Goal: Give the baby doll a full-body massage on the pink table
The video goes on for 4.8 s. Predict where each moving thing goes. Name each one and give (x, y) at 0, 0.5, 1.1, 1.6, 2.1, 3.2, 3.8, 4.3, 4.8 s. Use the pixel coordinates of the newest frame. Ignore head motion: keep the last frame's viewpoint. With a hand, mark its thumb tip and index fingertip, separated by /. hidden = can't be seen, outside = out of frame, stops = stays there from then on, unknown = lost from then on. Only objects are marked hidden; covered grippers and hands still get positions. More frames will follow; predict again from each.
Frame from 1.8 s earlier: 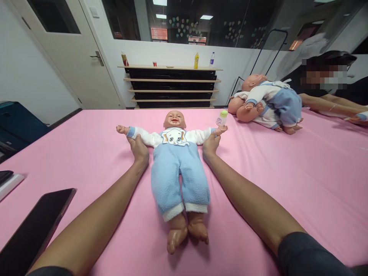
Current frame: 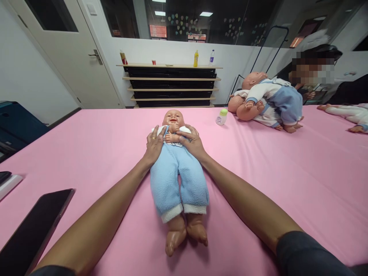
left hand: (162, 136)/(165, 128) (143, 133)/(135, 127) (140, 133)/(123, 122) (158, 118)/(156, 108) (166, 129)/(162, 125) (140, 169)/(145, 159) (152, 112)/(148, 113) unknown
right hand: (180, 137)/(179, 132) (200, 128)/(202, 124) (207, 129)/(225, 120) (192, 122)/(200, 110) (185, 128)/(190, 122) (210, 159)/(212, 158) (202, 111)/(205, 111) unknown

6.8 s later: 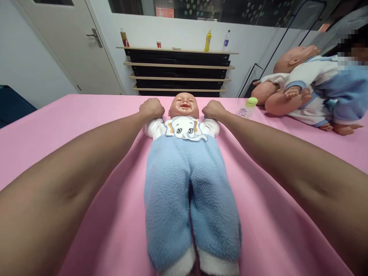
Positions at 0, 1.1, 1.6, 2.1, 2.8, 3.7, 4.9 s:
baby doll in blue and white elephant outfit: (187, 163) (189, 171) (188, 162) (186, 160) (188, 164) (187, 160) (203, 169)
left hand: (162, 113)/(157, 109) (129, 151)/(127, 146) (163, 105)/(156, 104) (164, 110)/(158, 107) (135, 155)/(132, 151) (149, 199)/(152, 181) outside/(136, 249)
right hand: (205, 110)/(207, 111) (256, 143)/(254, 137) (204, 97)/(209, 98) unknown

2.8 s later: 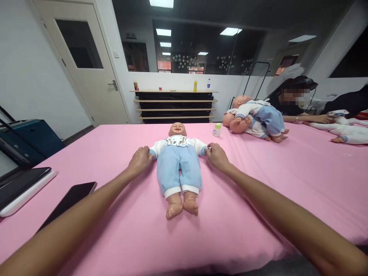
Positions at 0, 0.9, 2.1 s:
left hand: (152, 154)/(149, 153) (162, 162)/(162, 160) (165, 207)/(157, 183)
right hand: (207, 149)/(208, 147) (210, 153)/(213, 150) (211, 156)/(214, 151)

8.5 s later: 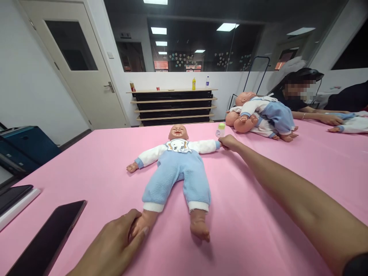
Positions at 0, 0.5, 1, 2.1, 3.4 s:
left hand: (145, 224)/(140, 235) (162, 178)/(153, 181) (180, 166)/(171, 173) (138, 196)/(135, 197) (156, 132)/(151, 133)
right hand: (220, 139)/(221, 145) (202, 127)/(204, 127) unknown

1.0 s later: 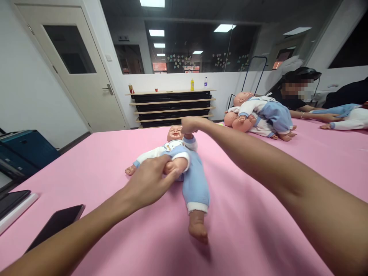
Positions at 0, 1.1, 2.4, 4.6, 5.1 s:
left hand: (178, 169)/(169, 175) (137, 199)/(134, 200) (154, 134)/(150, 135) unknown

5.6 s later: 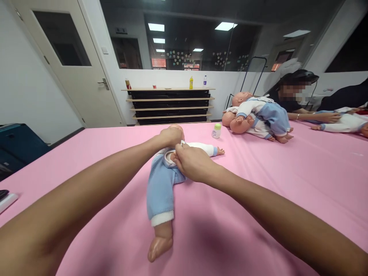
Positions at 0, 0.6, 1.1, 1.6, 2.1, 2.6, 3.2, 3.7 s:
left hand: (181, 146)/(180, 142) (135, 144)/(131, 149) (163, 132)/(158, 132) (164, 134)/(159, 134) (136, 145)/(133, 150) (170, 135)/(167, 134) (144, 128)/(142, 132) (134, 145)/(132, 151)
right hand: (175, 154)/(179, 154) (226, 218)/(230, 221) (205, 165)/(206, 164) (195, 168)/(197, 169) (226, 219)/(232, 222) (195, 162)/(196, 162) (215, 191)/(220, 192) (223, 223)/(227, 227)

